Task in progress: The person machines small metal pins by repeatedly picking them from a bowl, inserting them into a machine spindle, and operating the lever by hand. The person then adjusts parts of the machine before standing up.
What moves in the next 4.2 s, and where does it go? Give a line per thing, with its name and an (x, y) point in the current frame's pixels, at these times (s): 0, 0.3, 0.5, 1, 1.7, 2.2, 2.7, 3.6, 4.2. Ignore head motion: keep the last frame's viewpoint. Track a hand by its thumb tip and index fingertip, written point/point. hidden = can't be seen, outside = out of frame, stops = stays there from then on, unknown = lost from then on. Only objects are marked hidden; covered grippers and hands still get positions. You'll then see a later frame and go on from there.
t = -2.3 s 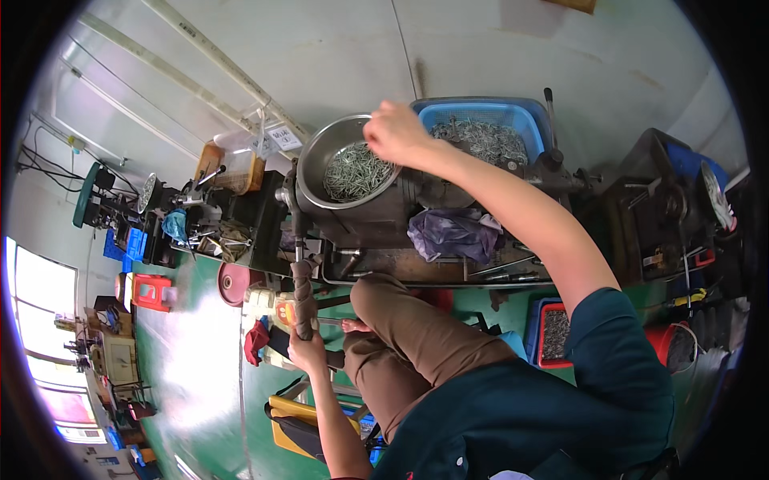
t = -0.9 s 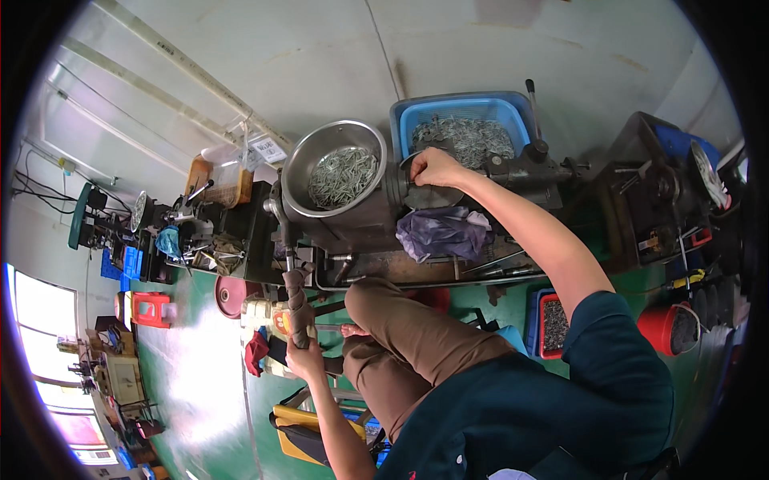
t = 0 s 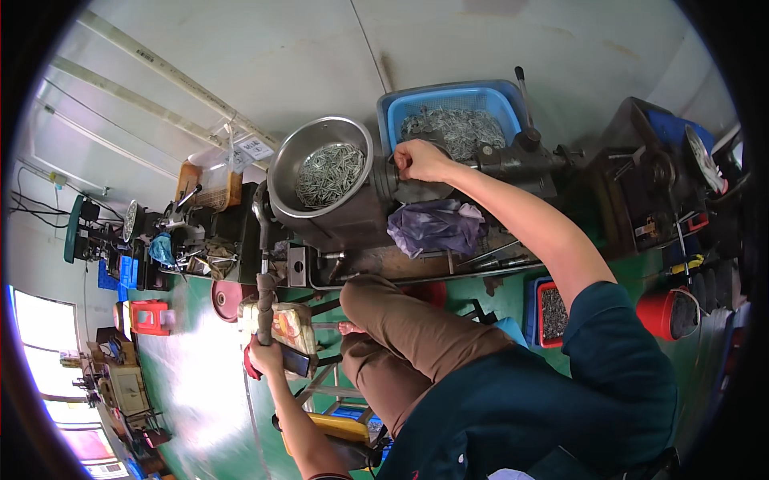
cloth-wrapped lever: (266, 288) (262, 288) (262, 287) (261, 289) (262, 289) (287, 288) stops
steel lever with black grip: (525, 94) (525, 94) (540, 97) (575, 154) (573, 154) (520, 93) stops
left hand: (269, 339)/(263, 338) (264, 336)/(259, 336) (264, 335)/(260, 335) (265, 338)/(259, 336) (265, 338)/(258, 335) (304, 342)/(296, 344) stops
right hand: (406, 175)/(405, 168) (452, 118)/(456, 108) (522, 98)/(533, 98) (581, 160)/(600, 174) (579, 161)/(600, 174) (500, 122)/(503, 117) (405, 179)/(402, 175) (334, 165)/(328, 167) (397, 134)/(392, 132)

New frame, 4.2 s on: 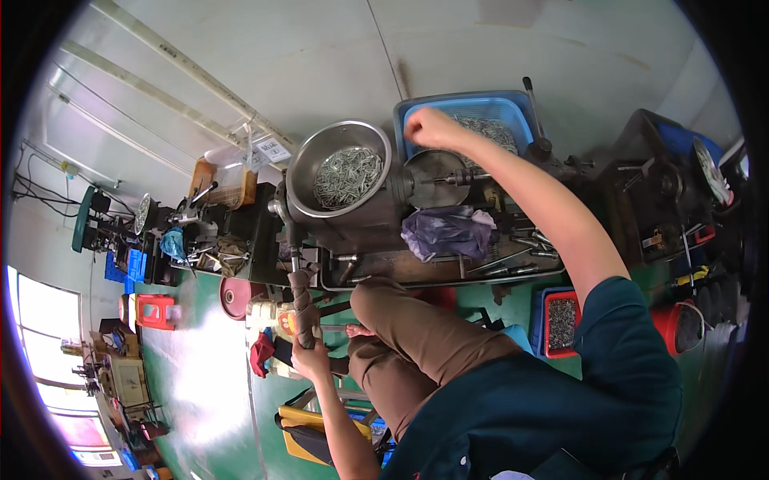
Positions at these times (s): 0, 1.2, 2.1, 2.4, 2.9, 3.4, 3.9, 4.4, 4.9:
cloth-wrapped lever: (299, 286) (298, 285) (272, 288) (270, 292) (283, 293) (298, 287) stops
steel lever with black grip: (532, 103) (532, 103) (573, 140) (580, 139) (529, 104) stops
small metal pin: hidden (412, 180) (415, 184) (415, 186) (415, 189) (422, 183) (450, 230) (470, 241) (479, 243)
left hand: (315, 339)/(303, 337) (312, 340)/(305, 341) (274, 337)/(267, 333) (272, 341)/(267, 336) (293, 345)/(284, 342) (315, 345)/(286, 338) (437, 246)/(426, 236) (474, 253)/(467, 254) (477, 260)/(476, 258)
right hand: (414, 140)/(408, 138) (421, 184)/(418, 177) (581, 128)/(587, 131) (592, 130)/(600, 120) (423, 188)/(422, 182) (434, 182)/(434, 180) (469, 225)/(475, 223) (493, 247)/(495, 241) (503, 254)/(506, 248)

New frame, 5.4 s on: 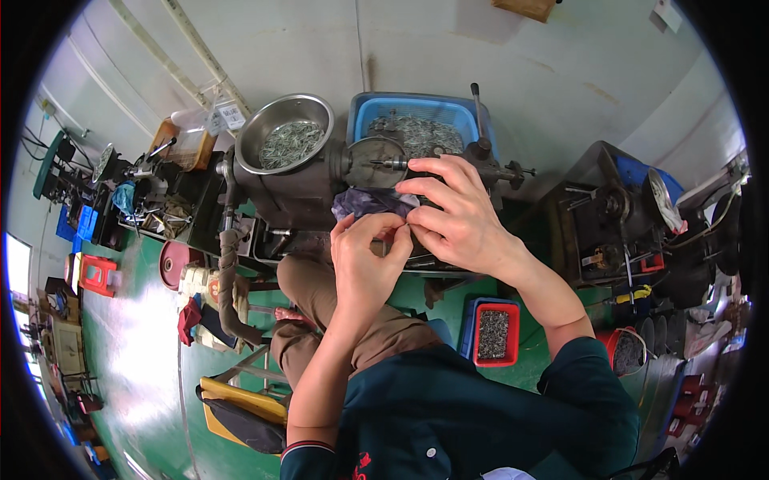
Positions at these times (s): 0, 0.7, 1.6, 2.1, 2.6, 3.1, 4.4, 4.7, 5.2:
cloth-wrapped lever: (228, 250) (228, 250) (228, 250) (228, 250) (229, 252) (230, 255) (213, 250) stops
steel lever with black grip: (478, 108) (478, 108) (478, 108) (478, 108) (478, 108) (478, 108) (500, 113) (531, 166) (529, 172)
small metal pin: (406, 222) hidden (442, 226) (428, 183) (358, 163) (361, 169) stops
left hand: (403, 231)/(402, 229) (395, 228)/(391, 225) (384, 220)/(383, 219) (228, 248)/(215, 236) (228, 307)/(223, 305) (238, 305)/(230, 308) (203, 300)/(200, 298) stops
right hand: (421, 224)/(425, 220) (411, 234)/(415, 224) (462, 222)/(469, 222) (442, 181)/(446, 185) (366, 160)/(368, 159) (367, 169)/(368, 166) (479, 119)/(492, 121) (536, 169)/(553, 179) (533, 179)/(553, 195)

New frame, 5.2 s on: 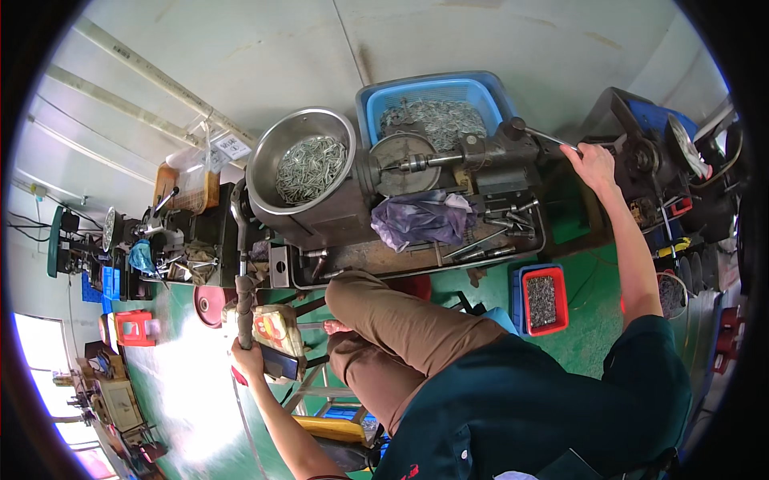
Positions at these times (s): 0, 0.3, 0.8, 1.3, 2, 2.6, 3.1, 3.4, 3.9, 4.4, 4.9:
cloth-wrapped lever: (245, 290) (246, 288) (246, 290) (259, 291) (272, 289) (272, 286) (270, 288) (271, 289) (270, 288) (243, 291) (242, 295)
steel lever with black grip: (559, 142) (558, 141) (545, 96) (497, 83) (497, 83) (497, 83) (497, 83) (497, 83) (497, 83) (497, 83) (547, 123)
left hand: (252, 342)/(246, 339) (254, 340)/(247, 337) (253, 342)/(247, 342) (274, 343)/(269, 347) (293, 342)/(285, 344) (295, 341)/(286, 341) (292, 340)/(283, 342) (292, 343)/(285, 345) (291, 342)/(283, 345) (251, 343)/(245, 340) (247, 346)/(242, 344)
right hand: (564, 148)/(585, 160) (564, 147)/(584, 159) (517, 104)/(524, 93) (391, 172)/(390, 166) (336, 114)/(335, 110) (306, 163)/(307, 164) (391, 163)/(390, 155) (391, 170)/(388, 162) (389, 170)/(386, 161) (393, 151)/(399, 144) (551, 118)/(564, 119)

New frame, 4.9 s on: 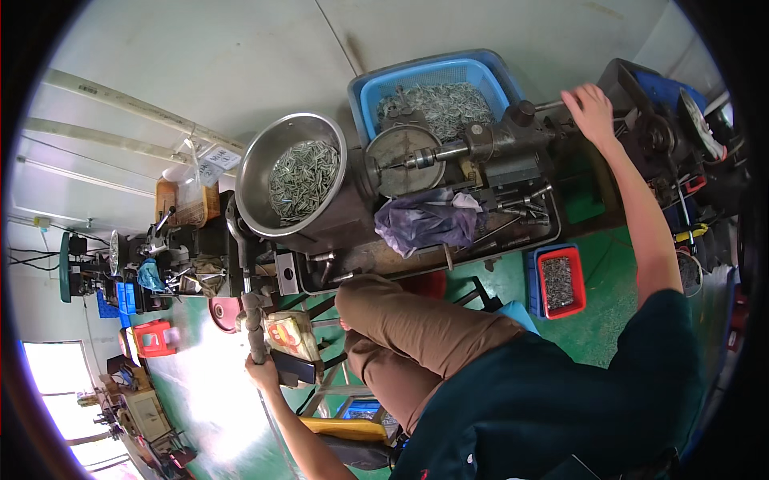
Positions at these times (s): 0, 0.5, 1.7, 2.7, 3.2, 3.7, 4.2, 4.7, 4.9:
cloth-wrapped lever: (252, 306) (253, 304) (282, 297) stops
steel lever with black grip: (559, 104) (574, 125) (498, 63) stops
small metal pin: hidden hidden hidden hidden (338, 114) (385, 166) stops
left hand: (263, 354)/(258, 352) (268, 353)/(260, 350) (310, 350)/(304, 354) stops
right hand: (562, 97)/(576, 98) (580, 132)/(603, 145) (396, 162)/(395, 157) (308, 190)/(306, 185) (344, 112)/(349, 106) (396, 167)/(391, 163) stops

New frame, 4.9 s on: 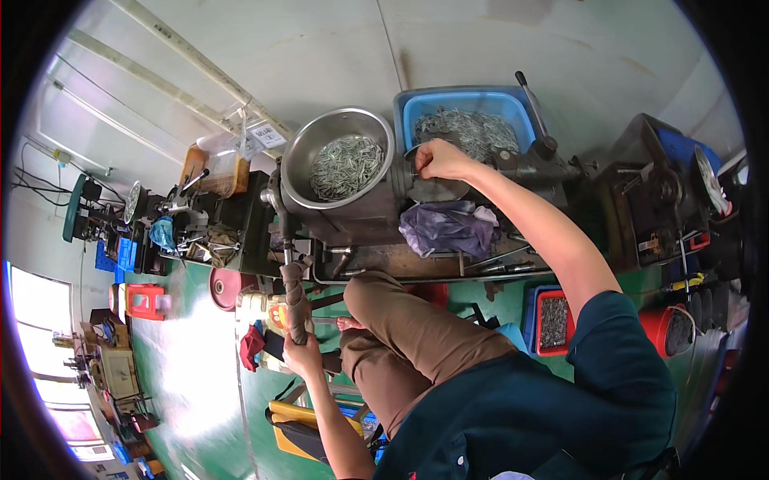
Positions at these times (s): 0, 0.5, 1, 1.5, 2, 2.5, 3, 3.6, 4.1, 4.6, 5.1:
cloth-wrapped lever: (292, 278) (269, 279) (266, 277) (266, 278) (265, 277) (289, 279) stops
steel lever with black grip: (531, 101) (531, 101) (550, 101) (588, 164) (588, 165) (575, 117) (535, 101) stops
left hand: (306, 334)/(298, 336) (269, 330)/(263, 331) (264, 329)/(260, 327) (264, 330)/(260, 329) (265, 330)/(258, 326) (303, 335)/(296, 338) stops
right hand: (425, 177)/(421, 172) (421, 176)/(418, 164) (538, 110)/(544, 109) (596, 172)/(614, 186) (593, 173)/(611, 186) (540, 126)/(548, 119) (420, 177)/(417, 172) (356, 150)/(357, 149) (343, 178)/(341, 170) (343, 168)/(337, 160) (403, 116)/(405, 113)

